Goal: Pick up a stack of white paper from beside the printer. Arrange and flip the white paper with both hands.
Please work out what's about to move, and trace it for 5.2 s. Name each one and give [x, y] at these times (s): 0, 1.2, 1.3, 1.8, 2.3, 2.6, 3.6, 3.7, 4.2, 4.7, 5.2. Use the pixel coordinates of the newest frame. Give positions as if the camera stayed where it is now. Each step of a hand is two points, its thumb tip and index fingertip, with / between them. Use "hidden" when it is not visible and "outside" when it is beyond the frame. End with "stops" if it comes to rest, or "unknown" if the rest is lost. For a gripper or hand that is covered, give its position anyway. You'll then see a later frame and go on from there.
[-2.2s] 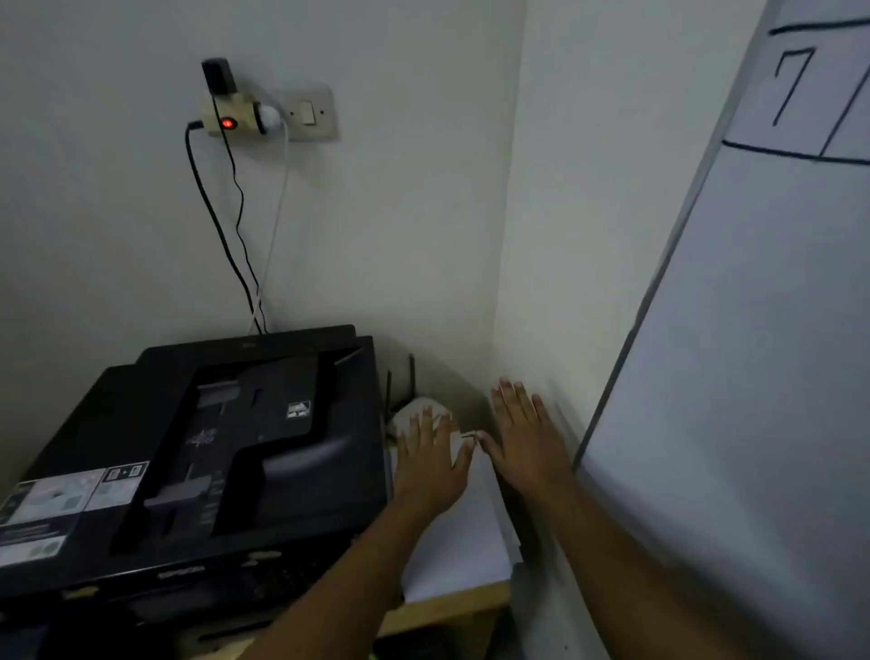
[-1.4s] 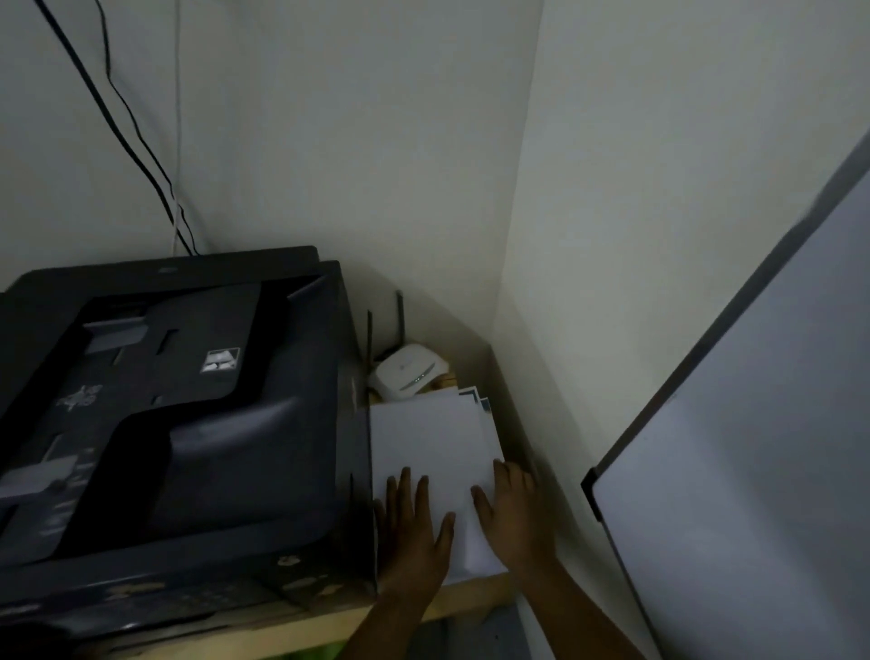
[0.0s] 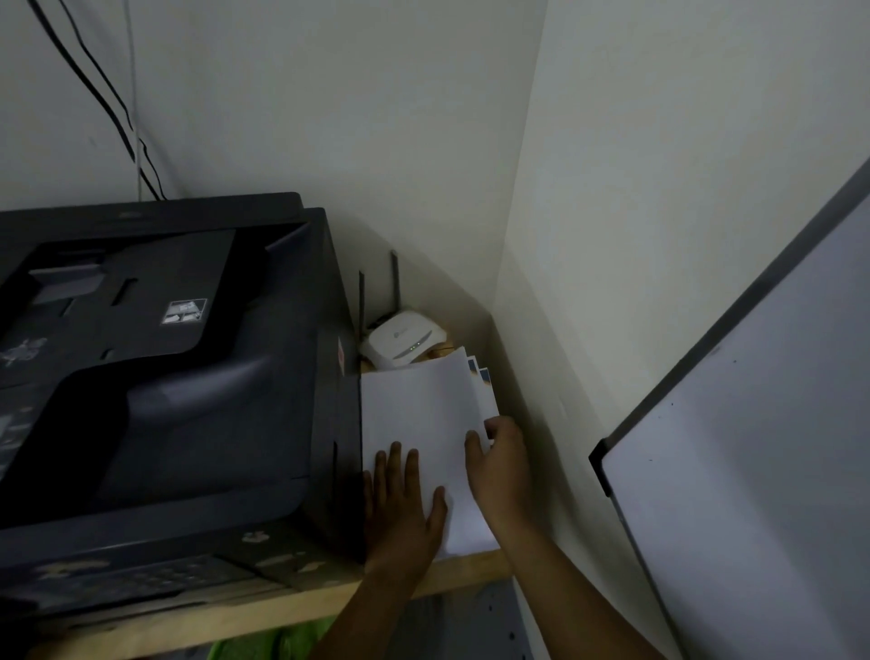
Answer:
stack of white paper: [427, 446] [440, 368] [448, 336] [228, 41] outside outside outside outside outside hidden outside
left hand: [441, 489]/[411, 446] [451, 399]/[408, 364] [451, 369]/[405, 332] [186, 138]/[152, 147] outside outside outside outside outside outside outside
right hand: [470, 430]/[482, 424] [500, 360]/[492, 361] [515, 328]/[507, 328] [450, 106]/[431, 122] outside outside outside outside outside outside outside

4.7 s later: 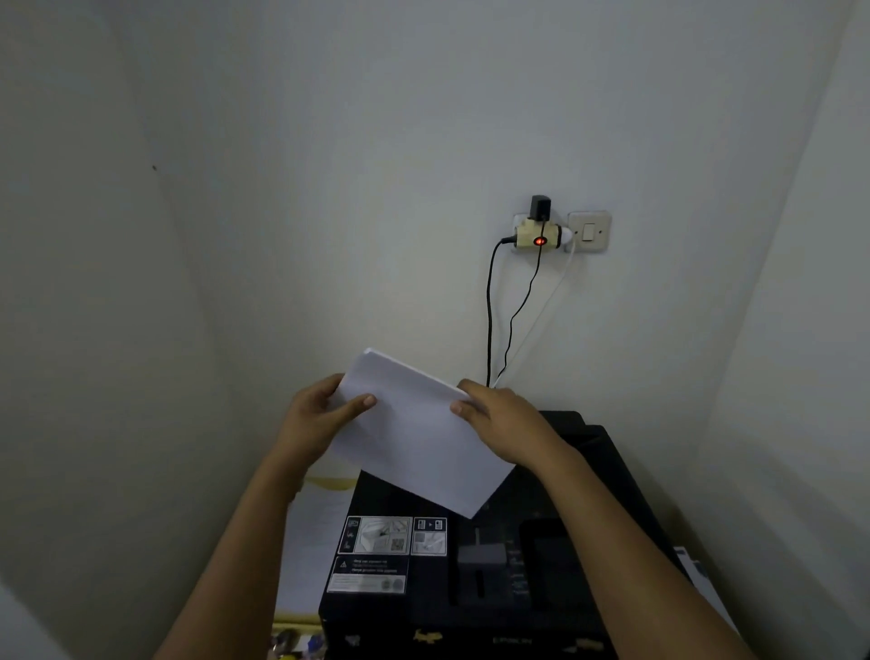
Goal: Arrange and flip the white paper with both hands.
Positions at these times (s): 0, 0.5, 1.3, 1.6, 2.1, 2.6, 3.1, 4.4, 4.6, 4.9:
stack of white paper: [421, 435] [401, 435] [395, 469] [395, 465] [401, 459] [443, 446] [485, 457] [380, 438] [385, 450] [394, 450]
left hand: [372, 397]/[369, 380] [328, 421]/[329, 409] [326, 460]/[331, 456] [327, 450]/[324, 440] [334, 452]/[328, 445] [373, 436]/[372, 420] [367, 458]/[395, 456] [353, 431]/[349, 412] [359, 444]/[355, 426] [369, 434]/[360, 422]
right hand: [454, 400]/[456, 401] [485, 427]/[495, 401] [463, 492]/[461, 475] [463, 488]/[460, 468] [465, 487]/[462, 466] [514, 474]/[511, 452] [557, 505]/[554, 477] [424, 447]/[424, 428] [428, 462]/[427, 445] [432, 465]/[430, 448]

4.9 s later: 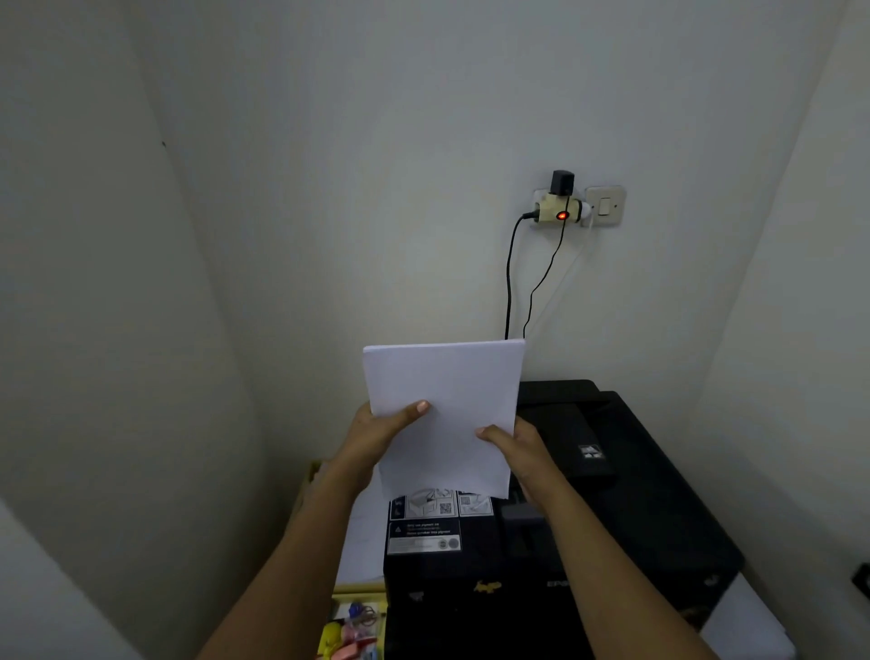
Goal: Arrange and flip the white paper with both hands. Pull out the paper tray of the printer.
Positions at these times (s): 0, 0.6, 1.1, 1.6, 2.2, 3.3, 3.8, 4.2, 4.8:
stack of white paper: [444, 419] [441, 411] [443, 411] [444, 415] [539, 453] outside outside outside outside
left hand: [424, 404]/[410, 394] [427, 407]/[411, 395] [427, 419]/[415, 412] [428, 437]/[416, 428] [526, 472]/[504, 452] outside outside outside outside
right hand: [480, 431]/[476, 416] [474, 422]/[474, 403] [473, 431]/[477, 408] [476, 446]/[475, 427] [588, 455]/[579, 439] outside outside outside outside/[558, 655]

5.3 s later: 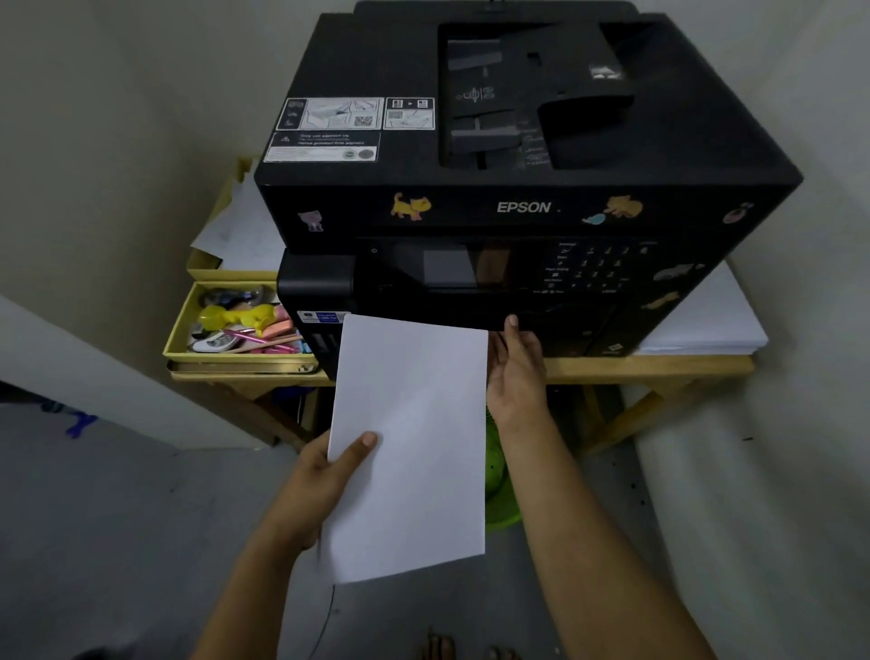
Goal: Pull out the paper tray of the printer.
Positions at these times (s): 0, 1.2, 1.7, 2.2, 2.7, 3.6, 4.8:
stack of white paper: [408, 442] [403, 457] [449, 403] [455, 399] [446, 408] [432, 543] [434, 538]
black printer paper tray: [483, 327] [494, 339] [506, 334] [497, 330] [497, 336] [504, 399] [636, 396]
left hand: [369, 435]/[376, 426] [386, 435]/[400, 416] [444, 372]/[464, 315] [447, 375]/[451, 314] [444, 380]/[446, 319] [445, 493]/[455, 426] [426, 476]/[438, 453]
right hand: [505, 322]/[507, 327] [540, 346]/[547, 324] [549, 358]/[539, 321] [548, 345]/[541, 324] [550, 349]/[540, 326] [567, 465]/[561, 439] [595, 410]/[578, 402]

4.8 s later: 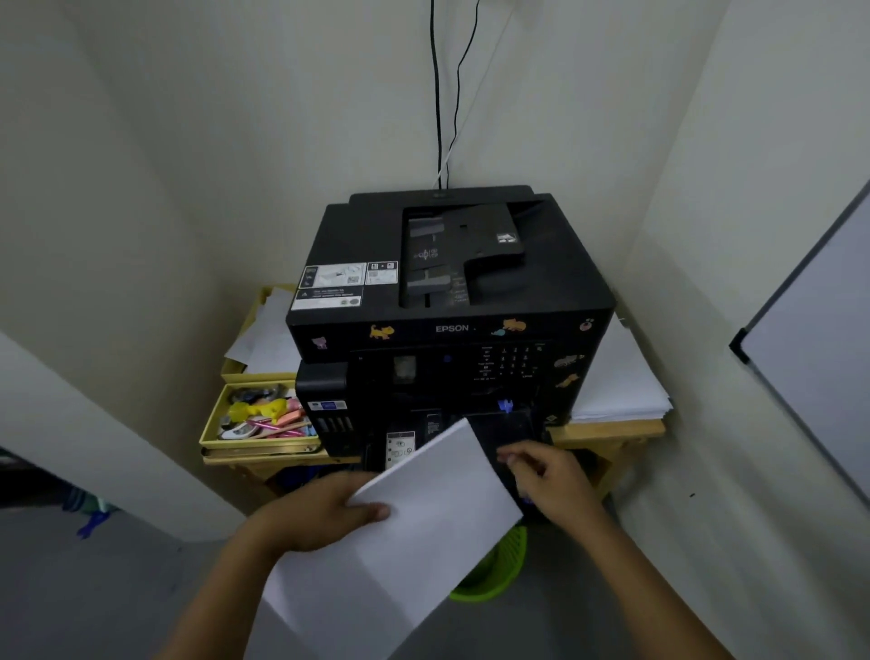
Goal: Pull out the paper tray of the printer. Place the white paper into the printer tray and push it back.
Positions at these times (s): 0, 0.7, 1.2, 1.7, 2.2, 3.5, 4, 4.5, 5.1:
stack of white paper: [394, 544] [446, 436] [449, 477] [434, 488] [432, 489] [434, 490] [429, 488] [433, 492] [431, 495]
left hand: [389, 501]/[398, 489] [423, 421]/[410, 413] [418, 453]/[412, 450] [404, 459]/[399, 458] [406, 460]/[403, 466] [406, 469]/[404, 471] [403, 470]/[400, 470] [401, 476]/[398, 476] [397, 482]/[397, 478]
right hand: [510, 460]/[497, 454] [477, 402]/[491, 379] [483, 443]/[493, 421] [481, 449]/[488, 428] [482, 448]/[494, 432] [485, 452]/[495, 433] [482, 446]/[490, 433] [474, 452]/[482, 442] [476, 456]/[474, 456]

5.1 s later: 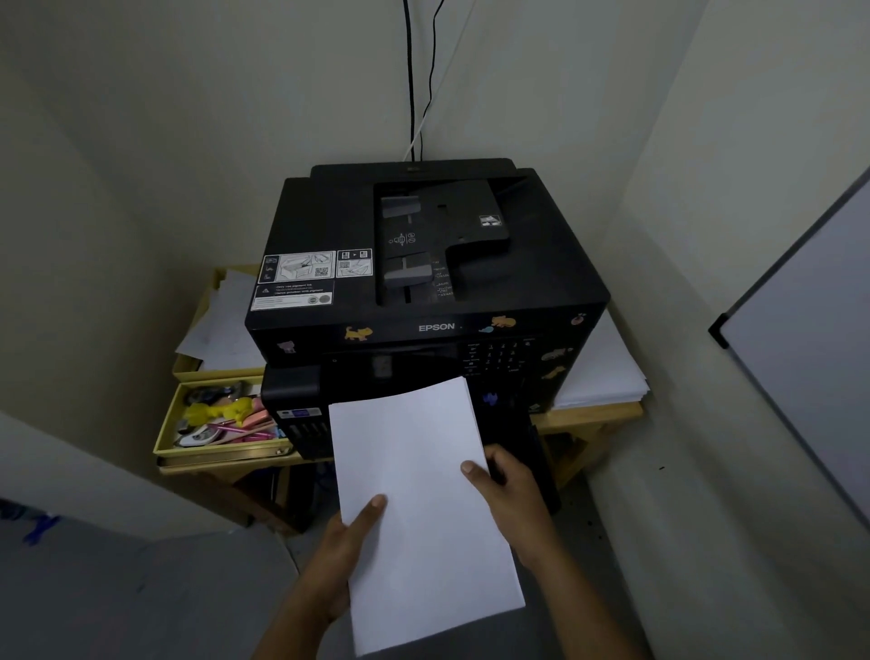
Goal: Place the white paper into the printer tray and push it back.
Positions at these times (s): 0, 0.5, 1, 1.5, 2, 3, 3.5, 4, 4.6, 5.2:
stack of white paper: [420, 509] [422, 510] [430, 511] [434, 515] [439, 517] [451, 515] [465, 507] [454, 495] stops
stack of white paper: hidden hidden hidden [346, 470] [352, 471] [359, 513] [370, 548] [360, 548] stops
left hand: [383, 498]/[381, 490] [387, 501]/[385, 491] [362, 487]/[386, 490] [357, 498]/[388, 500] [362, 500]/[391, 503] [351, 499]/[381, 497] [358, 498]/[359, 512] [329, 507]/[332, 516] stops
right hand: [467, 465]/[464, 465] [467, 466]/[465, 460] [478, 471]/[476, 467] [483, 476]/[481, 471] [488, 477]/[480, 463] [485, 477]/[489, 449] [495, 465]/[495, 444] [480, 454]/[478, 442] stops

